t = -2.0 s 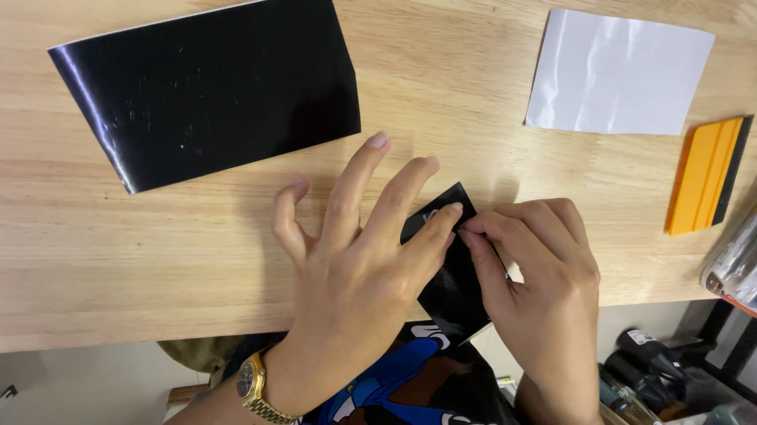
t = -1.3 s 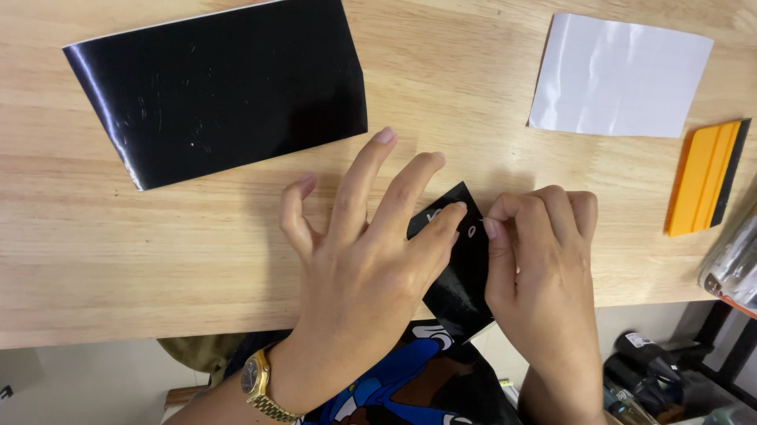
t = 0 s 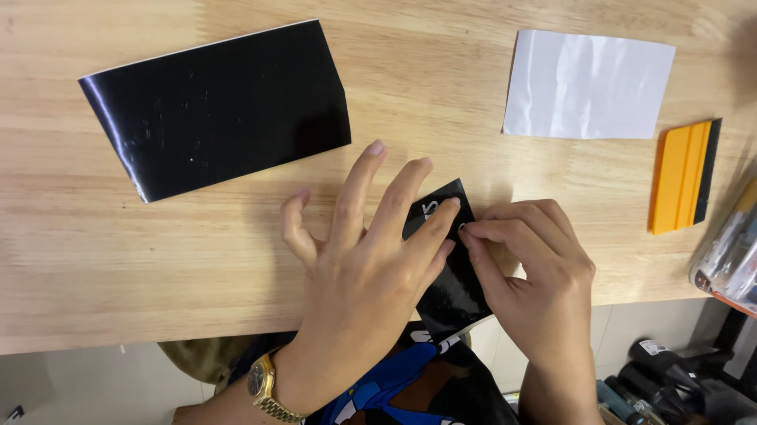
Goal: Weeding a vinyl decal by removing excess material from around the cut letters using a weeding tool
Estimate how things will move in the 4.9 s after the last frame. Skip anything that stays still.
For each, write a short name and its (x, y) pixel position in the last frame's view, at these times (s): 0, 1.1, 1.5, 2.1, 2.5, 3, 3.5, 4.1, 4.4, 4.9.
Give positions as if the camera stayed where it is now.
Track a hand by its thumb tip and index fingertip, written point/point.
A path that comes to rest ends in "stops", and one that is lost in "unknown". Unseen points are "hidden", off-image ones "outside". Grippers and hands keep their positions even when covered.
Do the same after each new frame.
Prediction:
small black vinyl decal sheet: (450, 266) (448, 267) (453, 269) (442, 255) (450, 244) (441, 248) (428, 268) (428, 259) (423, 260) (418, 259)
left hand: (439, 226)/(447, 211) (437, 227)/(447, 211) (441, 238)/(446, 212) (397, 234)/(457, 205) (438, 215)/(439, 226) (417, 224)/(421, 214) (401, 235)/(409, 207) (375, 238)/(434, 206) (372, 236)/(428, 208) (378, 231)/(424, 205)
right hand: (470, 226)/(472, 234) (473, 224)/(469, 224) (495, 237)/(493, 241) (506, 240)/(506, 222) (483, 233)/(478, 213) (492, 234)/(484, 216) (533, 246)/(522, 231) (465, 202)/(468, 200) (455, 201)/(459, 199) (451, 194)/(453, 198)

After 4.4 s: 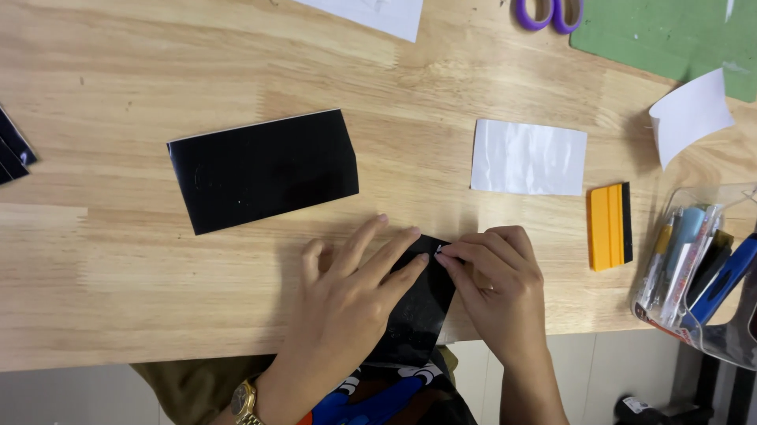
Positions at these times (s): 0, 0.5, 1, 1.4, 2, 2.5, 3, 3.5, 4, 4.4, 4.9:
right hand: (442, 255)/(444, 253) (438, 250)/(440, 253) (439, 250)/(443, 252) (450, 251)/(448, 247) (440, 250)/(438, 247) (461, 255)/(453, 254) outside (444, 243)/(442, 240) (436, 236)/(437, 238) (442, 232)/(441, 237) (435, 236)/(439, 235)

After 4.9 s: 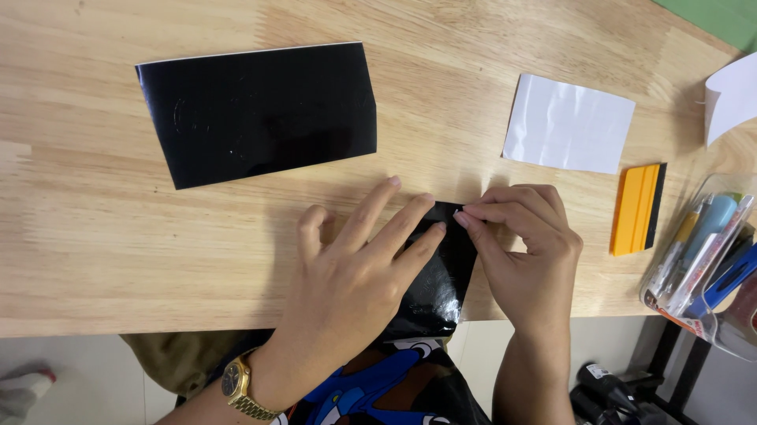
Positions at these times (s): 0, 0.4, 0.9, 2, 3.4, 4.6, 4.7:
small black vinyl decal sheet: (435, 273) (436, 271) (437, 272) (443, 274) (411, 260) (445, 252) (445, 250)
left hand: (385, 247)/(435, 230) (386, 247)/(435, 231) (390, 244)/(434, 230) (410, 246)/(439, 233) (376, 268)/(386, 264) (456, 343)/(444, 359) (462, 343)/(435, 358)
right hand: (460, 211)/(465, 211) (465, 209)/(469, 211) (464, 213)/(462, 209) (498, 247)/(497, 258) (434, 333)/(418, 326) (441, 342)/(430, 344) (439, 344)/(430, 342)

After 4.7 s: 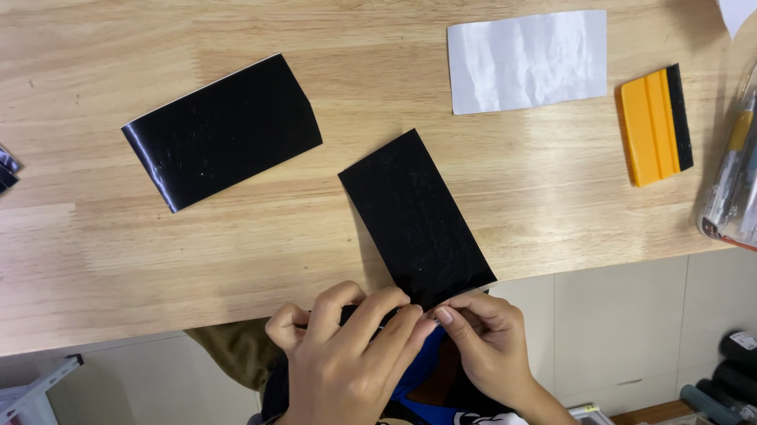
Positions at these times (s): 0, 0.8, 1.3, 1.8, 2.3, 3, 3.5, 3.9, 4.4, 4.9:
small black vinyl decal sheet: (416, 218) (418, 225) (427, 227) (419, 226) (416, 224) (412, 219) (405, 217) (403, 216) (399, 222) (399, 225)
left hand: (429, 301)/(404, 318) (415, 308)/(399, 330) (396, 293)/(399, 317) (396, 287)/(402, 303) (396, 275)/(404, 286) (392, 264)/(397, 263) (392, 252)/(395, 253) (388, 249)/(391, 249) (420, 279)/(408, 232) (460, 306)/(424, 271)
right hand: (440, 312)/(431, 312) (434, 314)/(421, 319) (434, 311)/(427, 316) (441, 312)/(429, 313) (435, 311)/(423, 320) (431, 307)/(420, 320) (432, 307)/(418, 318) (432, 309)/(418, 315) (436, 310)/(424, 317) (441, 312)/(439, 327)

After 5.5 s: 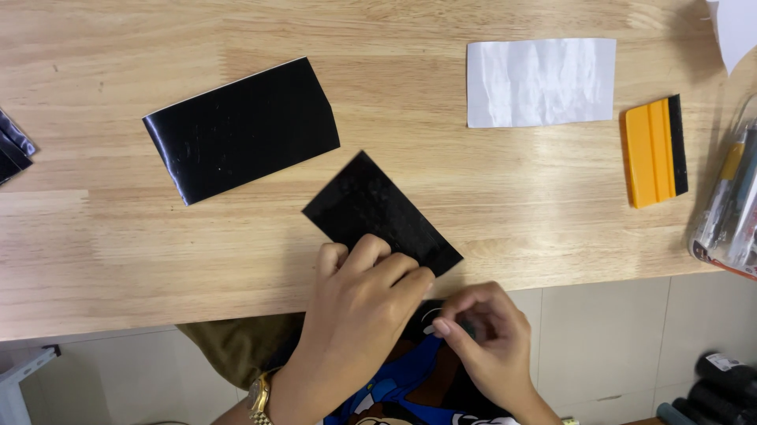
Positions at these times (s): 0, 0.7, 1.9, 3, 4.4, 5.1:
small black vinyl decal sheet: (381, 221) (373, 220) (369, 208) (367, 195) (348, 207) (341, 211)
left hand: (414, 274)/(418, 291) (407, 272)/(417, 278) (414, 255)/(407, 264) (425, 224)/(391, 245) (413, 254)/(407, 253) (401, 255)/(402, 252)
right hand: (436, 320)/(454, 315) (449, 302)/(441, 299) (436, 298)/(437, 292) (431, 290)/(424, 271) (458, 280)/(474, 262) outside

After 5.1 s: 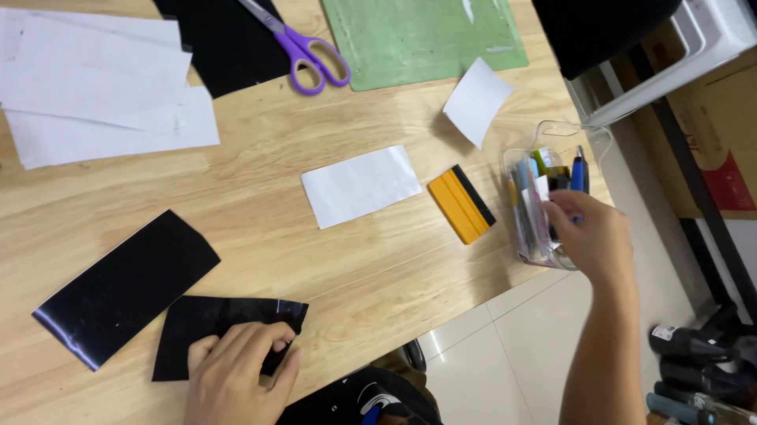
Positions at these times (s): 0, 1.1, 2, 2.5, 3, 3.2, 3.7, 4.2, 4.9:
glittery weeding pen: (538, 215) (493, 158) (488, 118) (465, 306) (354, 378) (353, 378) stops
clear plastic pen cap: hidden hidden (451, 173) (396, 176) stops
left hand: (293, 347)/(291, 343) (298, 344)/(297, 341) (309, 341)/(299, 341) (312, 337)/(294, 337) (300, 333)/(293, 333) (301, 327)/(292, 332) (279, 324)/(287, 334) stops
right hand: (549, 206)/(548, 201) (473, 178)/(464, 170) (467, 143)/(464, 145) (443, 291)/(447, 281) (338, 364)/(333, 358) (337, 365)/(331, 357) (333, 362)/(323, 359) stops

